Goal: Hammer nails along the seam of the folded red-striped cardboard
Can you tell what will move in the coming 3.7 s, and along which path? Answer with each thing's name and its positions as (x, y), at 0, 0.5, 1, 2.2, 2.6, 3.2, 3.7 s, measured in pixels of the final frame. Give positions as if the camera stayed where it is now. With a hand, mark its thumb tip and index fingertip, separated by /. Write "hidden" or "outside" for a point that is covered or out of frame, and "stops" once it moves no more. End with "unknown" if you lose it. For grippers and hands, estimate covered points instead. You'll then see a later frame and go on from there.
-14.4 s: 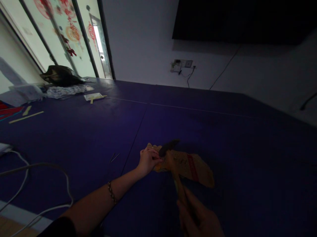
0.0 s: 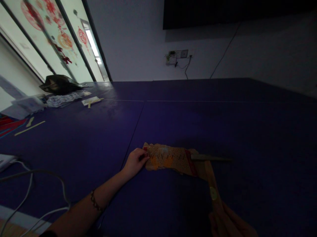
wooden-handled hammer: hidden hidden (167, 172) hidden (253, 163) (264, 163) (250, 156)
left hand: (148, 157)/(147, 159) (147, 158)/(147, 159) (150, 159)/(149, 159) (150, 159)/(150, 159) (151, 158)/(149, 153) (142, 176)/(144, 165) outside

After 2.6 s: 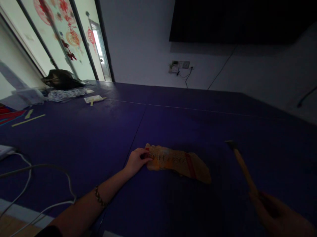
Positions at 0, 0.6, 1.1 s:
wooden-handled hammer: (245, 170) (254, 171) (242, 164)
left hand: (151, 159)/(150, 154) (144, 175)/(147, 164) outside
right hand: (253, 192)/(254, 200) (256, 182)/(259, 188) (245, 175)/(246, 180)

